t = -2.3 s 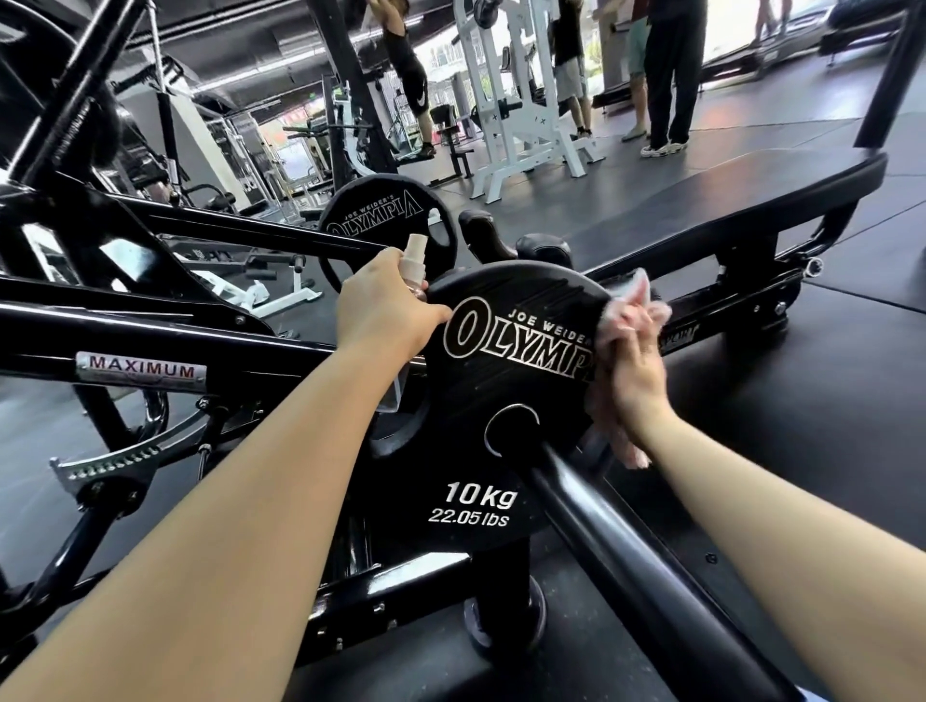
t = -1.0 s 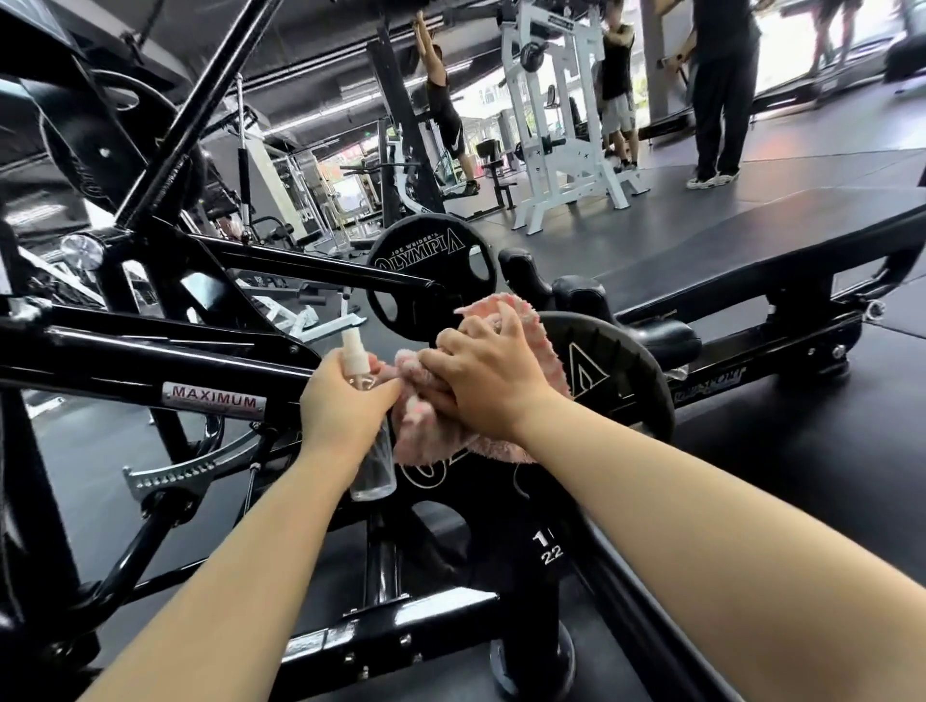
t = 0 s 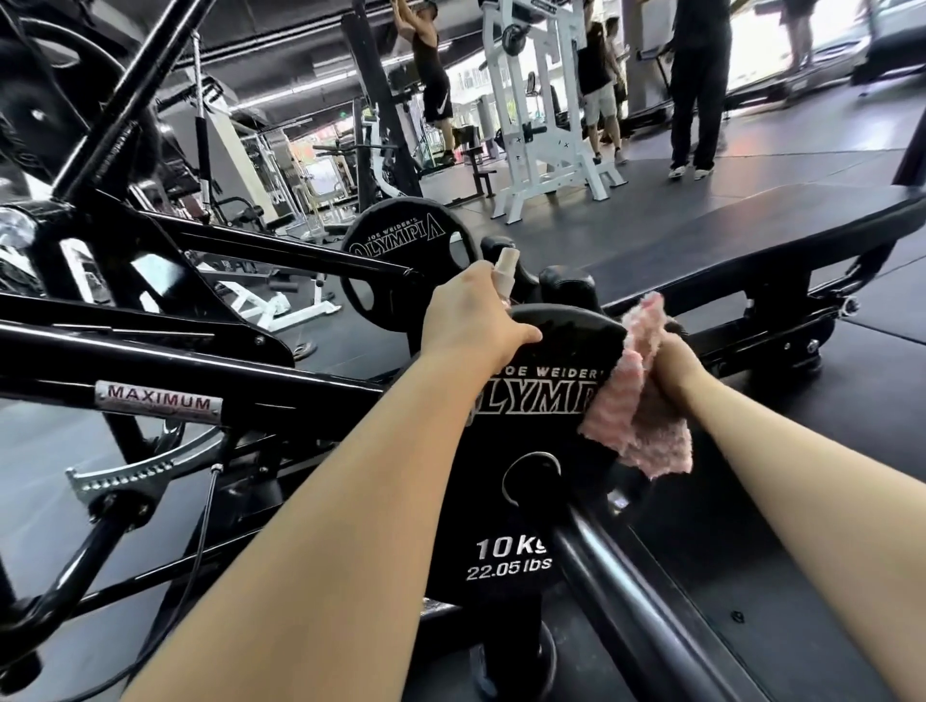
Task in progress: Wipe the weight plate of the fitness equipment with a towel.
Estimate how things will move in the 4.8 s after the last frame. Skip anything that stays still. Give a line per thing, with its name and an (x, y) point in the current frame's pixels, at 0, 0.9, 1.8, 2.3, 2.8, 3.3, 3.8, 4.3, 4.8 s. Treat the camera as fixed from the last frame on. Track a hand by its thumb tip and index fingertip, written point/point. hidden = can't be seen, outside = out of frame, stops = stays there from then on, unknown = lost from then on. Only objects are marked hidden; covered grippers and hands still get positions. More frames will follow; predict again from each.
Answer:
pink towel: (639, 394) (587, 391) (581, 385) (501, 401) (626, 400) (561, 352) (544, 420) (570, 431) (645, 461)
clear spray bottle: (495, 297) (321, 505) (385, 416) (364, 445) (358, 440) (358, 437) (355, 442) stops
black 10 kg weight plate: (530, 456) (507, 461) (508, 459) (506, 462) (511, 457) (507, 462) (509, 456) (512, 462) (516, 460)
left hand: (536, 325)/(500, 295) (366, 441)/(335, 433) (437, 382)/(404, 358) (421, 402)/(388, 382) (419, 402)/(386, 380) (420, 398)/(385, 379) (418, 402)/(381, 381) (415, 402)/(379, 380) (414, 409)/(379, 389)
right hand: (616, 294)/(602, 318) (600, 301)/(608, 297) (580, 313)/(584, 309) (415, 320)/(436, 323) (661, 291)/(661, 317) (552, 330)/(579, 306) (543, 423)/(549, 397) (537, 355)/(525, 363) (649, 424)/(628, 389)

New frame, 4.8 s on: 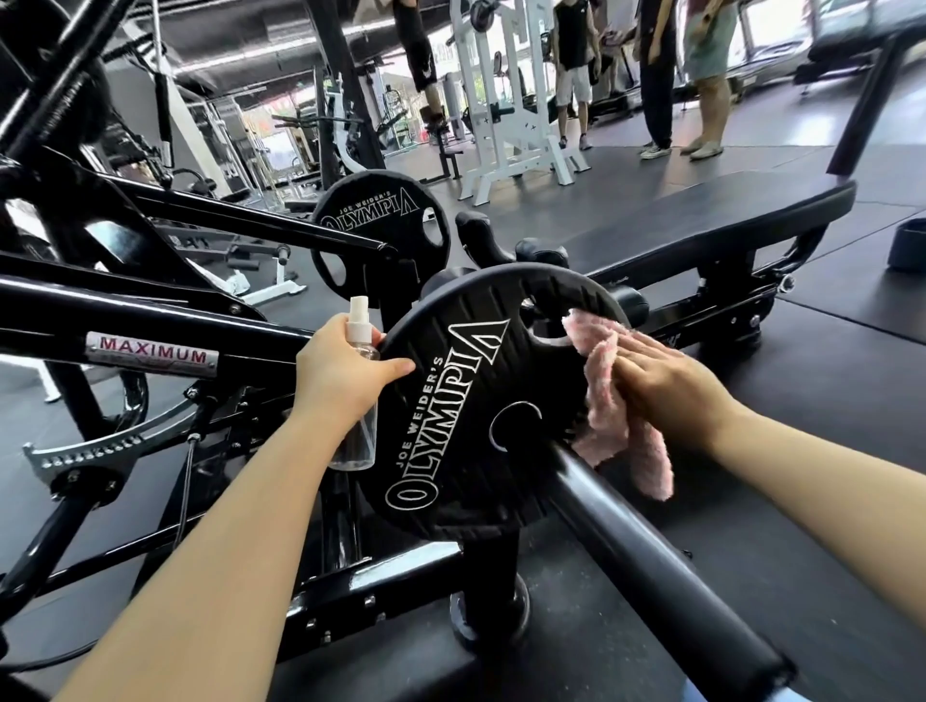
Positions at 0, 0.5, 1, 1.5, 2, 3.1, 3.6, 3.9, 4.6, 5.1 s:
pink towel: (615, 405) (593, 353) (576, 354) (590, 350) (454, 351) (595, 355) (516, 309) (542, 326) (521, 364) (468, 354)
clear spray bottle: (356, 394) (353, 393) (353, 394) (352, 411) (319, 472) (350, 399) (344, 407) (343, 413) (336, 464) (350, 401)
left hand: (410, 358)/(376, 340) (410, 360)/(378, 339) (408, 358)/(378, 340) (401, 369)/(369, 354) (355, 405)/(324, 399) (405, 361)/(373, 342) (399, 374)/(368, 353) (397, 375)/(364, 355) (381, 420)/(351, 403) (418, 362)/(373, 342)
right hand: (620, 372)/(601, 343) (539, 284)/(471, 244) (539, 301)/(546, 271) (587, 326)/(592, 296) (485, 378)/(453, 323) (610, 304)/(605, 303) (466, 359)/(441, 312) (538, 373)/(496, 334) (512, 340)/(517, 282) (410, 300)/(448, 312)

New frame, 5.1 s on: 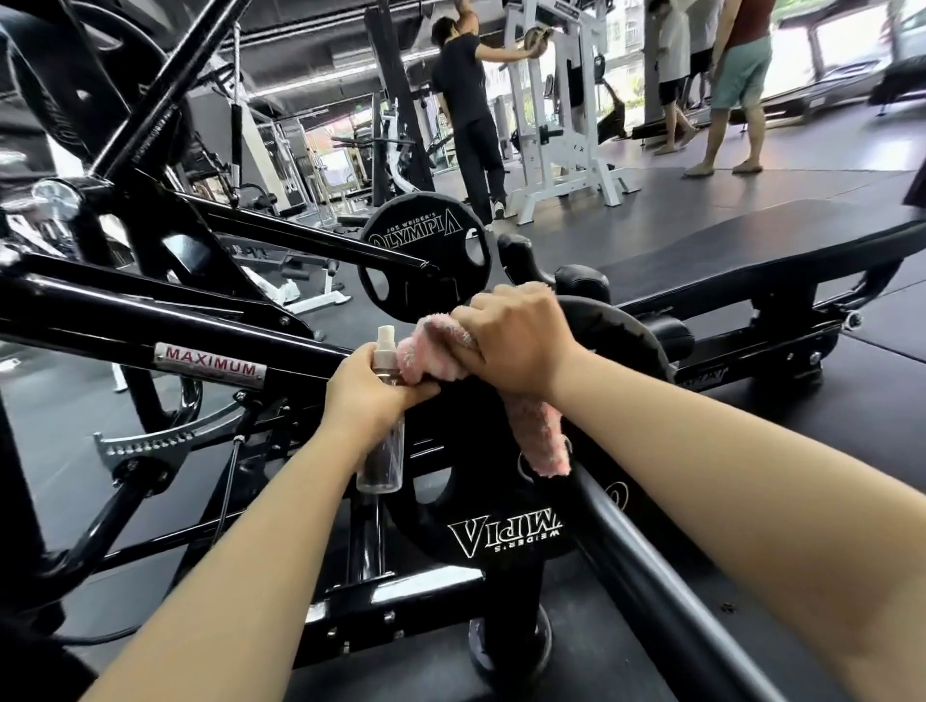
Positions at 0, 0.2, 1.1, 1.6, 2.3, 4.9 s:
pink towel: (499, 384) (572, 374) (480, 381) (553, 365) (506, 377) (606, 392)
clear spray bottle: (382, 423) (380, 422) (355, 490) (362, 483) (372, 469) (427, 355)
left hand: (450, 389)/(408, 367) (435, 384)/(407, 364) (401, 455)/(383, 428) (407, 441)/(377, 428) (413, 422)/(377, 408) (484, 341)/(460, 312)
right hand: (446, 329)/(482, 341) (541, 278)/(549, 283) (393, 428)/(416, 417) (554, 272)/(563, 278) (517, 309)/(504, 296) (543, 380)/(528, 378)

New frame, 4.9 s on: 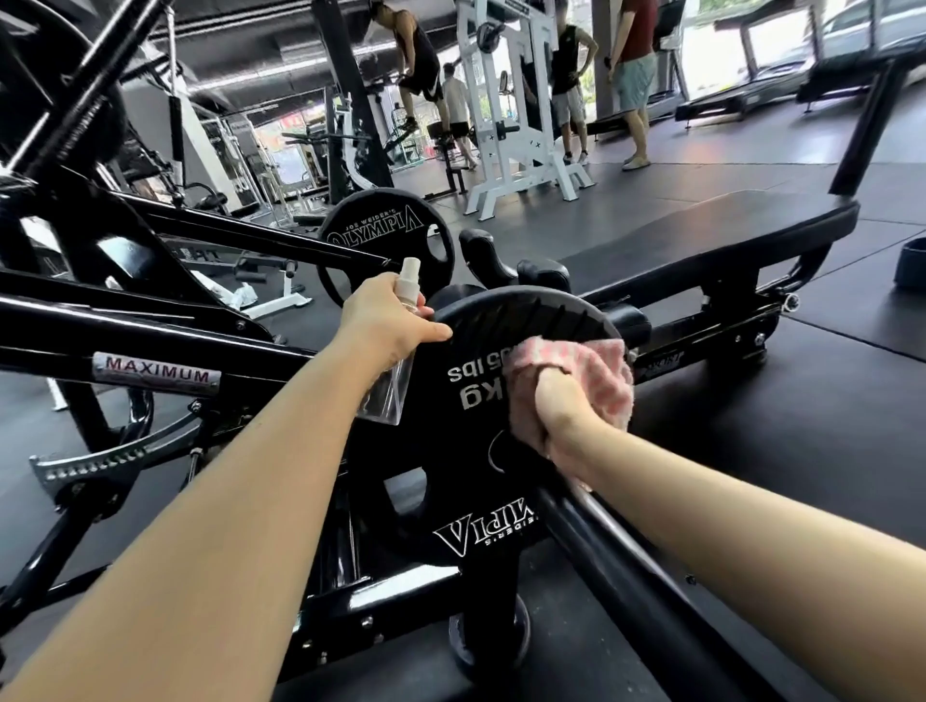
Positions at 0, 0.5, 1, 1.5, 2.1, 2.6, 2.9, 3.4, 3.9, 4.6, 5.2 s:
pink towel: (572, 379) (558, 344) (464, 503) outside outside outside outside outside outside outside outside
clear spray bottle: (392, 352) (403, 353) (369, 404) outside outside outside outside outside outside outside outside
black 10 kg weight plate: (499, 430) (503, 427) (511, 415) (389, 475) hidden hidden hidden hidden hidden hidden hidden
left hand: (450, 335)/(424, 307) (451, 331)/(424, 307) (383, 381)/(364, 356) outside outside outside outside outside outside outside outside
right hand: (510, 371)/(494, 370) (481, 390)/(505, 354) (421, 501)/(424, 496) (151, 640)/(142, 665) outside outside outside outside outside outside outside

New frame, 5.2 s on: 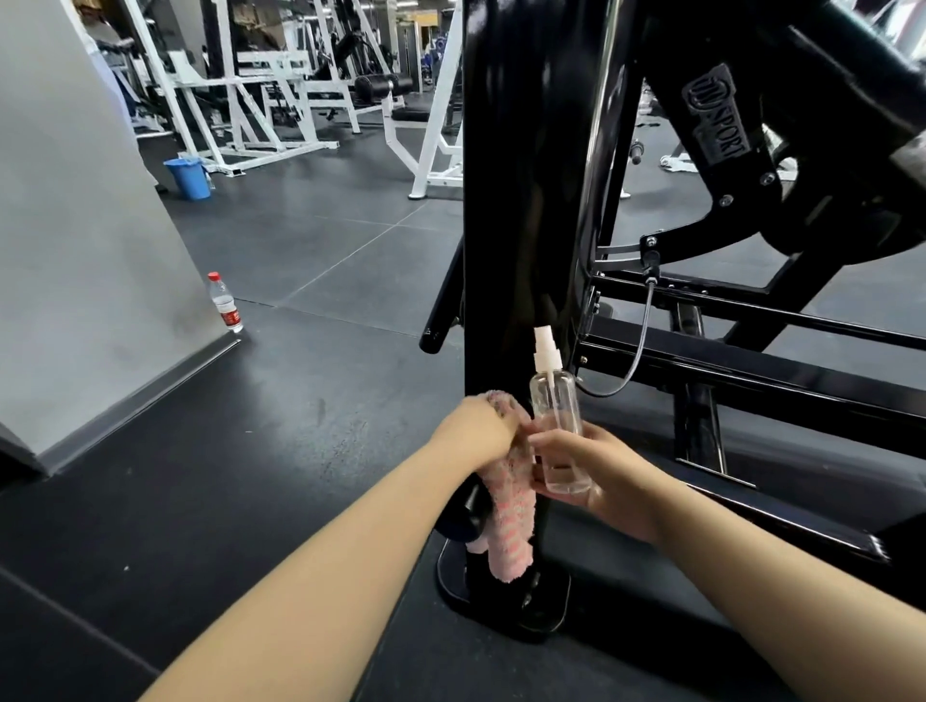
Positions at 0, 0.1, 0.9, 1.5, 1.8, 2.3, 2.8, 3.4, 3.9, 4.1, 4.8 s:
pink towel: (506, 489) (508, 488) (492, 530) (520, 494) (514, 487) (488, 528) (453, 509) (500, 482) (495, 566) (468, 486) hidden
clear spray bottle: (557, 423) (551, 417) (528, 471) (529, 413) (530, 421) (519, 441) (523, 438) (535, 413) (510, 476) (511, 403) hidden
left hand: (503, 400)/(495, 406) (508, 408)/(498, 413) (506, 503)/(460, 499) (516, 439)/(504, 425) (509, 443)/(514, 466) (496, 496)/(505, 510) (449, 514)/(422, 522) (512, 439)/(511, 439) (466, 547)/(469, 540) (422, 438)/(442, 445) unknown
right hand: (517, 445)/(513, 432) (517, 444)/(506, 429) (497, 527)/(495, 503) (514, 453)/(512, 438) (510, 463)/(507, 441) (490, 489)/(483, 428) (505, 484)/(494, 448) (512, 454)/(493, 423) (518, 540)/(483, 506) (520, 471)/(474, 427) unknown

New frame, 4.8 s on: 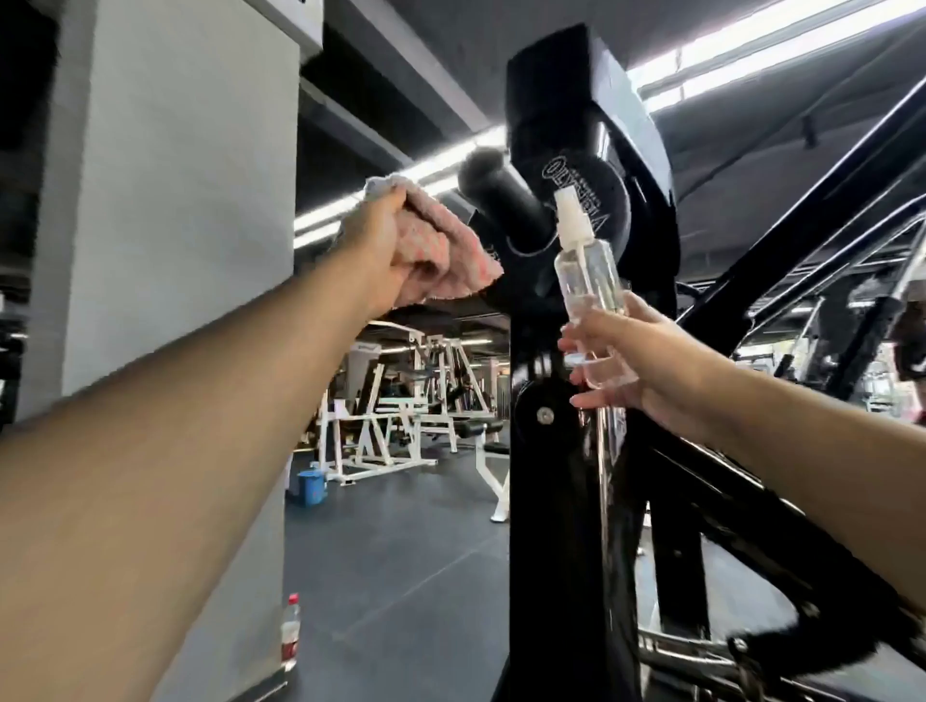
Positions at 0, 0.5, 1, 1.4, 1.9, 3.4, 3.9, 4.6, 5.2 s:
pink towel: (434, 246) (502, 175) (504, 136) (483, 141) (498, 194) (450, 251) (446, 225) (464, 129) (498, 162)
clear spray bottle: (593, 301) (604, 210) (607, 169) (610, 116) (593, 157) (568, 199) (514, 142) (504, 86) (644, 86)
left hand: (412, 181)/(442, 192) (515, 129)/(526, 149) (498, 137)/(489, 160) (461, 128)/(475, 161) (496, 189)/(511, 182) (474, 224)/(476, 216) (460, 200)/(455, 201) (471, 107)/(478, 101) (448, 175)/(493, 191)
right hand: (559, 317)/(569, 292) (579, 232)/(601, 195) (581, 203)/(593, 107) (574, 145)/(577, 84) (585, 179)/(593, 108) (553, 218)/(562, 180) (509, 158)/(475, 157) (477, 109)/(495, 124) (596, 129)/(597, 112)

